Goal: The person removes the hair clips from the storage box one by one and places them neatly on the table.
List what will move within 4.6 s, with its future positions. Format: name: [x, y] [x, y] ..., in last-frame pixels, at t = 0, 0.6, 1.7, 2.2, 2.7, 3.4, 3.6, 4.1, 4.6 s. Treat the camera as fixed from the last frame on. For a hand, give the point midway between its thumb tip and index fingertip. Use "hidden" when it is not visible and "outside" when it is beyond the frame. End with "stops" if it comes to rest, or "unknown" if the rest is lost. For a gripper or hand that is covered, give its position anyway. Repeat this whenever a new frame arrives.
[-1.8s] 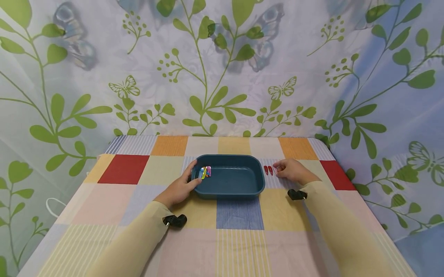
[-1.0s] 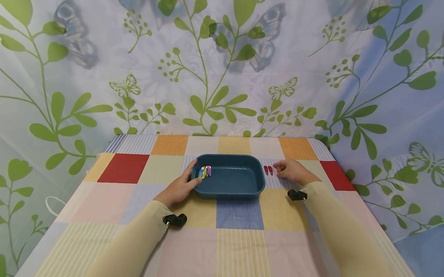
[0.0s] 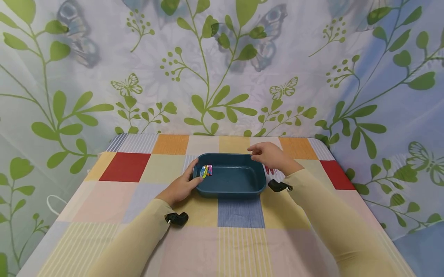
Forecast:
right hand: [253, 154] [218, 166] [215, 174] stops

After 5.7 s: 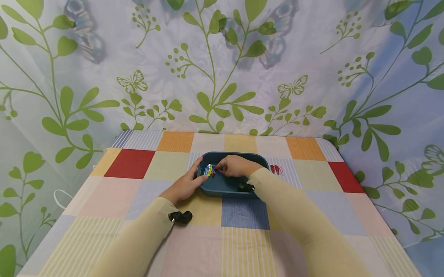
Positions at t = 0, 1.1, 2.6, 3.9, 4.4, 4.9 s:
bright pink hair clip: [220, 169] [269, 151] [287, 169] stops
right hand: [223, 172] [271, 150] [289, 169] stops

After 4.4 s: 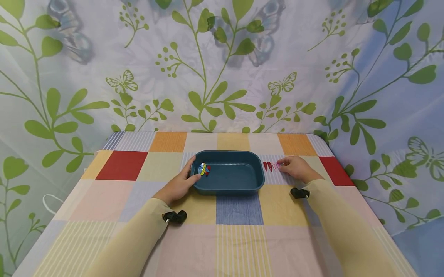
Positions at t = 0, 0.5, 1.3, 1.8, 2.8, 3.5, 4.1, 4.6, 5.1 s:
right hand: [282, 166] [283, 164] [249, 147] [227, 153] [213, 162] [212, 165] [212, 169] [209, 171] [210, 175]

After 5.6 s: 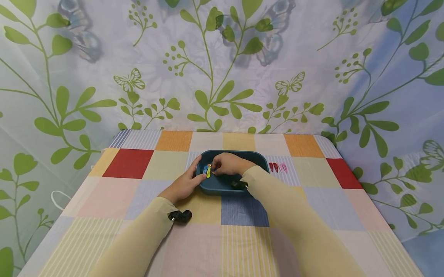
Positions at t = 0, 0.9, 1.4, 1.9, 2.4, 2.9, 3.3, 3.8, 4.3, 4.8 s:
blue hair clip: [206, 169] [205, 169] [206, 169] [207, 168] [212, 166] [227, 153] [261, 142] [289, 155] [290, 164] [289, 165]
right hand: [216, 173] [215, 170] [214, 170] [215, 172] [215, 168] [228, 155] [262, 141] [292, 155] [293, 165] [293, 166]

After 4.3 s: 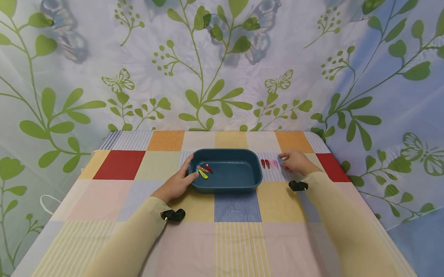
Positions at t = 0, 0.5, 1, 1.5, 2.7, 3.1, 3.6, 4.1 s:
right hand: [284, 161] [283, 163] [284, 163] [284, 163] [285, 163] [284, 163] [286, 161] [281, 152]

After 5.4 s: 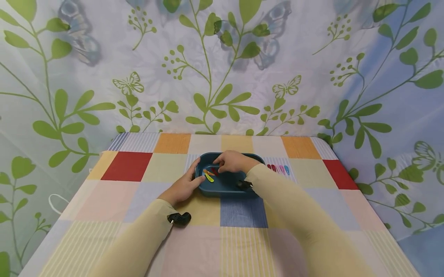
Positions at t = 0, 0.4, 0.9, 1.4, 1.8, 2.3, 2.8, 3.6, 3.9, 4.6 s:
red hair clip: [214, 172] [214, 172] [214, 171] [215, 171] [215, 171] [215, 172] [215, 171] [215, 169] [216, 168] [227, 155]
right hand: [218, 168] [217, 171] [216, 173] [216, 174] [218, 174] [217, 174] [217, 174] [218, 172] [218, 171] [229, 157]

